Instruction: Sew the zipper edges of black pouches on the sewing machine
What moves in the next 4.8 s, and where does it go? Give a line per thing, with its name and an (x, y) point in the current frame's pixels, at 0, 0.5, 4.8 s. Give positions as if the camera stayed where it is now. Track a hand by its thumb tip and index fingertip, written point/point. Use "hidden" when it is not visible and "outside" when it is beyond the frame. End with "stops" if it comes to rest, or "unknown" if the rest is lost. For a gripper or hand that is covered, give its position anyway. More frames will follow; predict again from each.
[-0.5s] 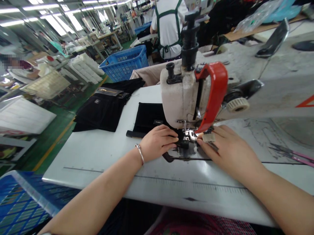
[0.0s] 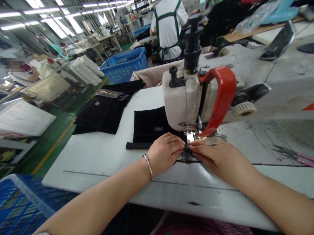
black zippered fabric pouch: (101, 112) (101, 112) (140, 166)
left hand: (184, 149)/(187, 149) (183, 140)/(185, 140) (157, 155)/(154, 140)
right hand: (197, 154)/(191, 151) (196, 145)/(191, 143) (180, 182)/(174, 168)

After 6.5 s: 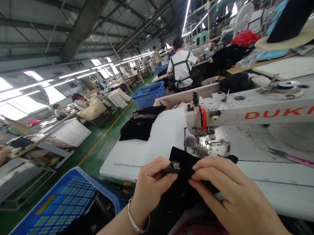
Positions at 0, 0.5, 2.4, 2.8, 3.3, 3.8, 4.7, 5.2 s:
black zippered fabric pouch: (184, 181) (185, 182) (180, 158) (179, 154) (177, 153) (176, 155) (179, 158) (178, 157)
left hand: (177, 175)/(178, 173) (177, 176)/(179, 174) (196, 136)/(194, 134) (196, 148)/(201, 144) (195, 147)/(200, 143) (194, 151)/(201, 144) (194, 150)/(202, 144) (206, 181)/(201, 149)
right hand: (197, 180)/(193, 178) (198, 180)/(199, 183) (205, 155)/(197, 152) (206, 156)/(198, 153) (204, 157)/(196, 153) (205, 157)/(197, 155) (207, 158)/(198, 155) (209, 166)/(199, 161)

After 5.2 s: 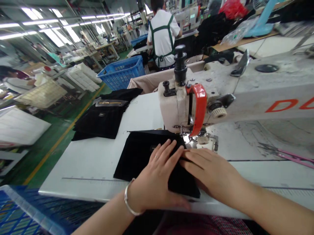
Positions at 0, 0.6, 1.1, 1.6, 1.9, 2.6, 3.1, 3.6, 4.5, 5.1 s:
black zippered fabric pouch: (155, 162) (153, 160) (155, 159) (158, 160) (156, 159) (152, 157) (155, 149) (155, 150) (155, 143) (153, 127)
left hand: (189, 193)/(185, 149) (185, 213)/(186, 177) (176, 186)/(185, 175) (156, 168)/(161, 167) (175, 185)/(183, 185) (184, 158)/(187, 145) (187, 186)/(193, 176) (184, 186)/(194, 181) (185, 176)/(189, 173) (179, 149)/(184, 147)
right hand: (192, 170)/(181, 164) (217, 164)/(197, 158) (200, 167)/(199, 167) (199, 200)/(195, 187) (205, 201)/(192, 197) (204, 196)/(193, 196) (205, 193)/(192, 188) (203, 192)/(193, 189) (201, 186)/(188, 178) (191, 161)/(184, 153)

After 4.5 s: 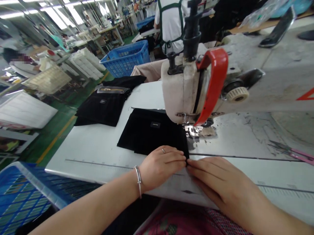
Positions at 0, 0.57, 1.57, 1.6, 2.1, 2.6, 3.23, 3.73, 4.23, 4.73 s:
black zippered fabric pouch: (155, 133) (154, 117) (146, 113) (146, 113) (163, 179) (164, 178) (161, 169) (159, 173) (160, 174) (161, 176)
left hand: (183, 168)/(188, 165) (180, 141)/(185, 140) unknown
right hand: (199, 179)/(186, 170) (191, 154)/(185, 145) (202, 142)/(201, 139) (202, 142)/(201, 140) (197, 149)/(187, 144) (194, 151)/(185, 144) (188, 174)/(183, 158) (181, 194)/(175, 173) (178, 231)/(178, 221) (188, 232)/outside

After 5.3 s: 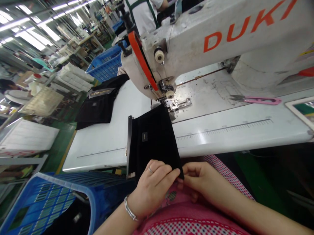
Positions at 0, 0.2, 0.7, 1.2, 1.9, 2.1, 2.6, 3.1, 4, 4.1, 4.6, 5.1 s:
black zippered fabric pouch: (154, 144) (153, 144) (153, 143) (153, 142) (150, 129) (150, 124) (148, 111) (145, 102) (142, 95) (141, 96) (145, 138) (150, 140)
left hand: (172, 179)/(180, 171) (172, 180)/(180, 173) (172, 180)/(180, 174) (171, 178)/(181, 176) (172, 160)/(176, 150) (170, 154)/(175, 151) (168, 134)/(172, 132) (164, 120)/(169, 118) (158, 108)/(163, 107) (157, 111)/(164, 107) (164, 123)/(170, 117) (162, 120)/(168, 113)
right hand: (181, 181)/(183, 185) (183, 182)/(184, 186) (179, 184)/(185, 188) (191, 180)/(182, 176) (180, 157)/(174, 158) (180, 152)/(174, 153) (179, 137)/(169, 132) (174, 123)/(170, 118) (178, 112)/(176, 109) (181, 112)/(180, 110) (178, 108)/(180, 110) (177, 121)/(170, 119)

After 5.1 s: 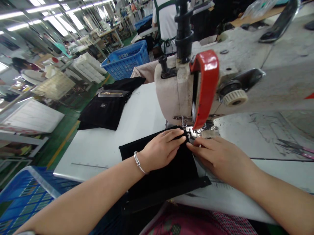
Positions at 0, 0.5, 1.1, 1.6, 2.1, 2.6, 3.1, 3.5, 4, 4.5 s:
black zippered fabric pouch: (159, 170) (160, 161) (158, 156) (156, 132) (156, 123) (155, 124) (154, 121) (153, 120) (153, 120) (147, 123)
left hand: (178, 146)/(187, 139) (193, 202)/(198, 177) (190, 191)/(195, 174) (182, 159)/(187, 151) (183, 147)/(185, 139) (182, 143)/(187, 144) (183, 137)/(186, 138) (183, 134)/(185, 134) (183, 133)/(185, 134) (180, 132)/(183, 133)
right hand: (198, 152)/(188, 146) (212, 182)/(217, 196) (207, 164)/(190, 164) (201, 153)/(185, 150) (198, 148)/(187, 140) (196, 147)/(195, 144) (196, 143)/(190, 140) (196, 141)/(191, 139) (197, 140)/(191, 138) (194, 139)/(188, 139)

